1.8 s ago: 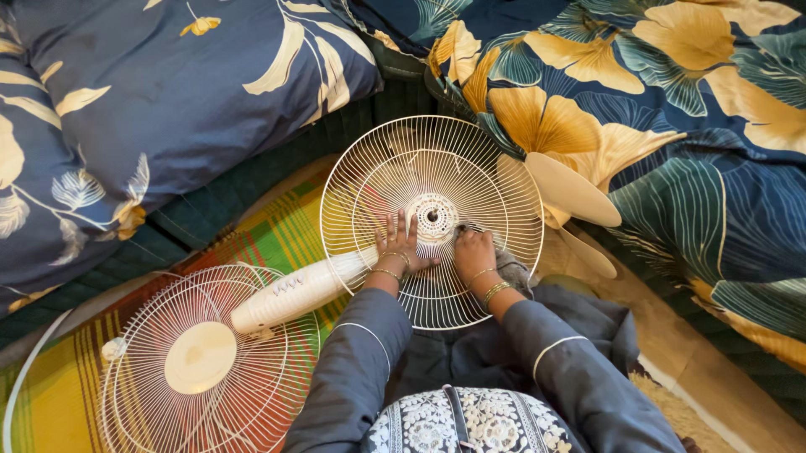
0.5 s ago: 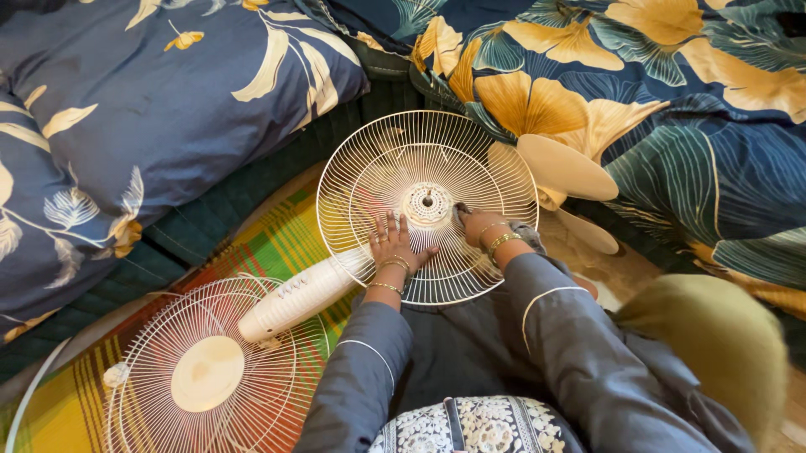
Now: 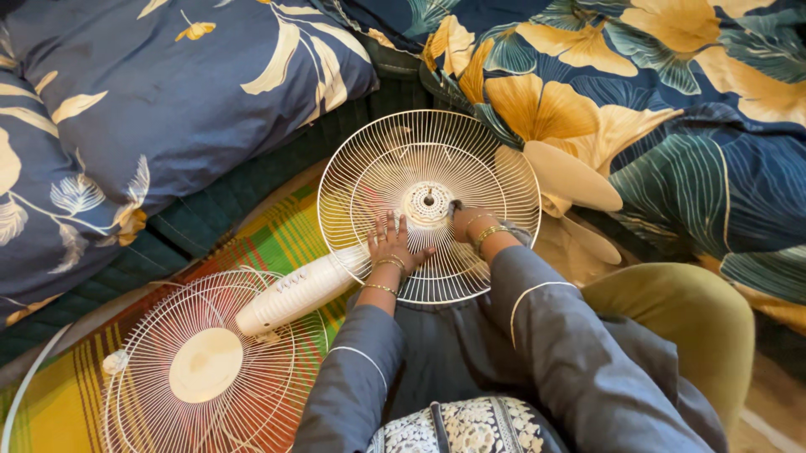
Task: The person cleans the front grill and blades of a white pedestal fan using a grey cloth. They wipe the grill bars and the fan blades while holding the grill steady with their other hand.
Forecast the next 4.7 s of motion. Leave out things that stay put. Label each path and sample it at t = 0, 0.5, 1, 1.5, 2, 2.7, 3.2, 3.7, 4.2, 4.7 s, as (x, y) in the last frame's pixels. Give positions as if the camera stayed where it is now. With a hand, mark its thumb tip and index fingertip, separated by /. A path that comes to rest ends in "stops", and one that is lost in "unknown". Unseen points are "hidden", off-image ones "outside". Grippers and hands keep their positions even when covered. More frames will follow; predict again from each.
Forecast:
grey cloth: (514, 233) (487, 234) (475, 241) (462, 198) (483, 224) (483, 224) (483, 224) (483, 224) (483, 224) (476, 220)
left hand: (435, 249)/(400, 213) (427, 263)/(397, 222) (508, 298)/(486, 292) (524, 289)/(521, 289) (554, 230)/(549, 229) (474, 323)/(464, 300) (409, 309)/(364, 286) (343, 287)/(335, 292) (380, 258)/(364, 225) (468, 231)/(467, 212)
right hand: (460, 228)/(463, 216) (443, 234)/(448, 215) (438, 233)/(443, 232) (465, 225)/(461, 197) (595, 261)/(588, 234) (622, 225)/(634, 214) (632, 225)/(637, 225) (591, 226)/(592, 219) (567, 229)/(564, 216) (495, 204)/(497, 202)

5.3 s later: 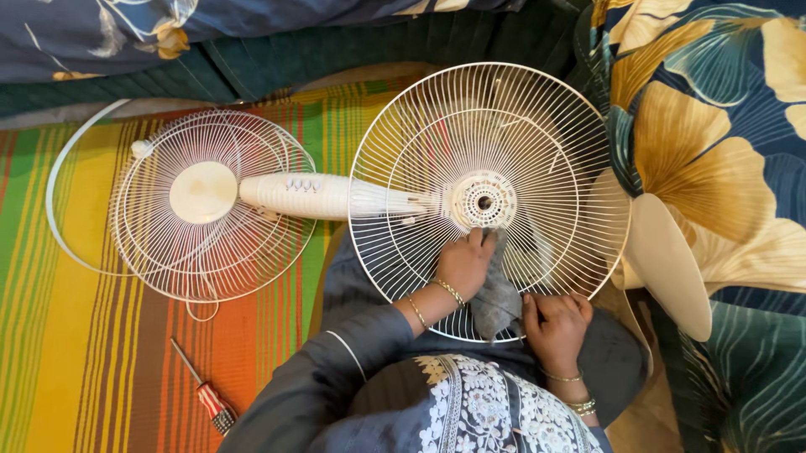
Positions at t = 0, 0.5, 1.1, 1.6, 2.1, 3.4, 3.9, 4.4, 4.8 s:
white fan body with wire grill: (485, 203) (487, 217) (490, 218) (488, 220) (488, 220) (491, 216) (500, 212) (505, 217) (507, 217)
grey cloth: (495, 297) (476, 334) (444, 251) (423, 257) (414, 282) (433, 297) (420, 266) (426, 272) (460, 244)
left hand: (483, 254)/(491, 231) (465, 300)/(470, 288) (457, 208)/(462, 195) (443, 244)/(445, 225) (441, 262)/(441, 250) (468, 245)/(465, 246) (466, 252)/(461, 248) (467, 258)/(466, 251) (482, 198)/(489, 173)

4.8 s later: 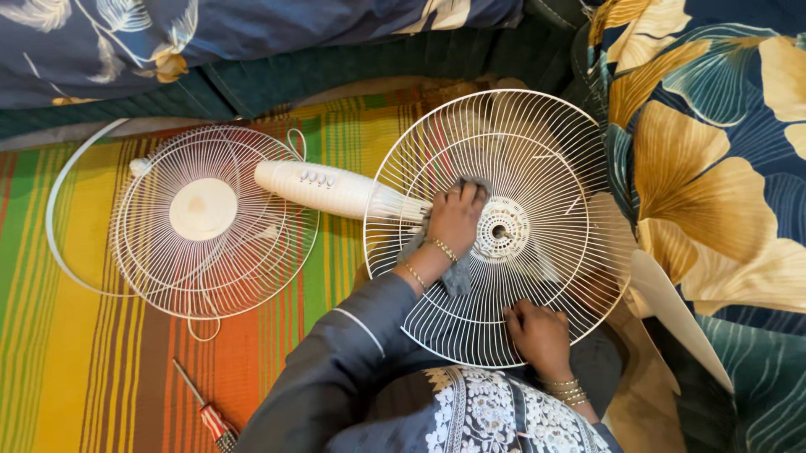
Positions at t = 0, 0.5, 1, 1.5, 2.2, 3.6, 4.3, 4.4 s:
grey cloth: (453, 258) (447, 283) (454, 292) (454, 280) (452, 302) (452, 321) (457, 274) (452, 286)
left hand: (474, 213)/(480, 189) (460, 249)/(460, 225) (459, 251)/(459, 226) (462, 240)/(466, 217) (459, 252)/(461, 230) (461, 284)/(457, 255) (462, 229)/(457, 201) (457, 243)/(454, 216)

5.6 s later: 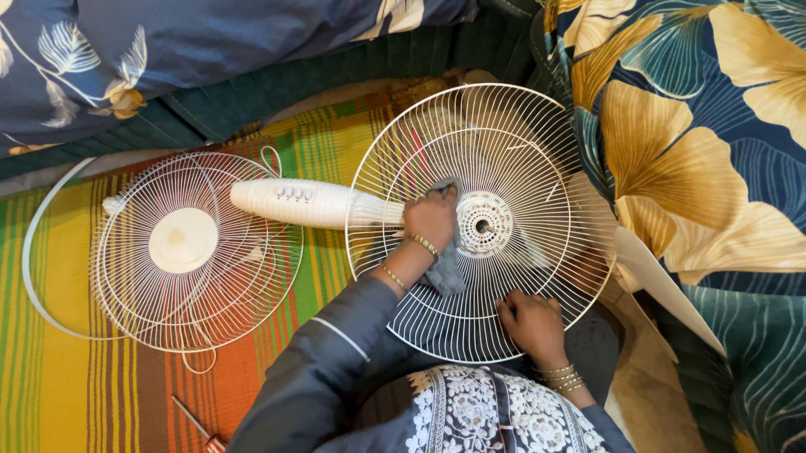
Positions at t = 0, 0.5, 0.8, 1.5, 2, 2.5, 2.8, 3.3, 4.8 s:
grey cloth: (445, 262) (441, 273) (430, 274) (427, 323) (445, 313) (436, 322) (441, 319) stops
left hand: (449, 205)/(450, 188) (440, 232)/(435, 207) (419, 232)/(409, 210) (412, 291)/(413, 289) (449, 273)/(454, 251) (416, 288)/(416, 273) (432, 277)/(436, 262) (426, 271)/(422, 251) (428, 278)/(419, 254)

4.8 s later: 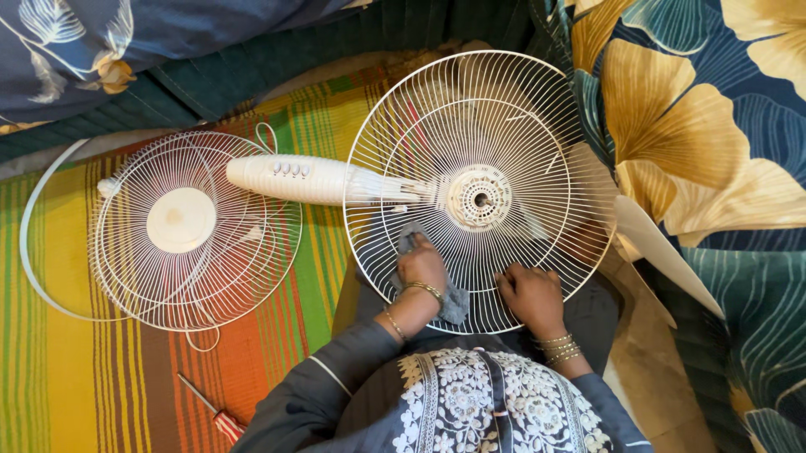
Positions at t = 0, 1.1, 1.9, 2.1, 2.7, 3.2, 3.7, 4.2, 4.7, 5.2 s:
grey cloth: (443, 292) (486, 279) (460, 306) (462, 303) (478, 301) (488, 308) (490, 298) (486, 310) (486, 303) (488, 317)
left hand: (428, 255)/(417, 231) (471, 302)/(486, 271) (471, 295)/(461, 281) (471, 283)/(458, 273) (460, 285)/(457, 282) (488, 206)/(477, 158) (477, 199)/(480, 168) (475, 206)/(483, 174) (475, 204)/(480, 173) (473, 205)/(486, 177)
right hand: (496, 276)/(511, 285) (478, 292)/(481, 276) (484, 288)/(478, 262) (498, 292)/(490, 285) (488, 279)/(492, 256) (505, 270)/(496, 243) (502, 253)/(488, 228) (507, 284)/(497, 258) (500, 258)/(487, 233) (509, 284)/(498, 261)

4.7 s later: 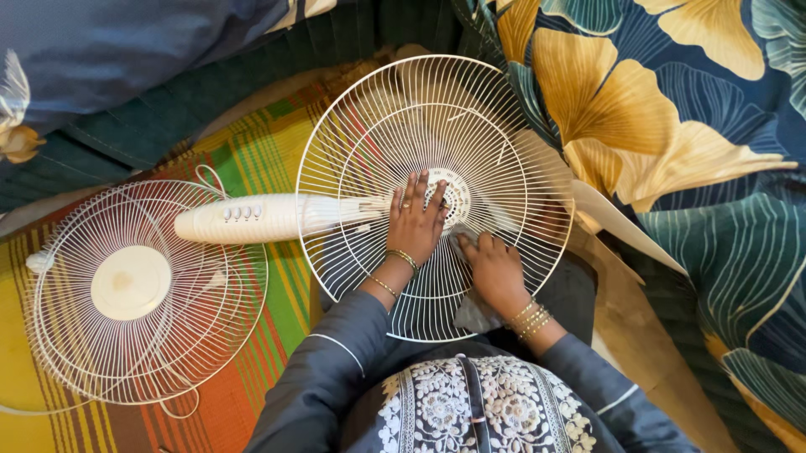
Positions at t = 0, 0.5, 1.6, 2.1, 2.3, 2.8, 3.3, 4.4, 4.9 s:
grey cloth: (474, 305) (479, 317) (471, 315) (468, 322) (462, 315) (462, 320) (455, 308) (461, 325) (464, 325)
right hand: (478, 258)/(461, 236) (492, 281)/(477, 260) (476, 278)/(459, 254) (475, 293)/(464, 270) (468, 287)/(461, 262) (470, 290)/(463, 263) (458, 269)/(452, 239) (463, 292)/(457, 261) (467, 291)/(460, 261)

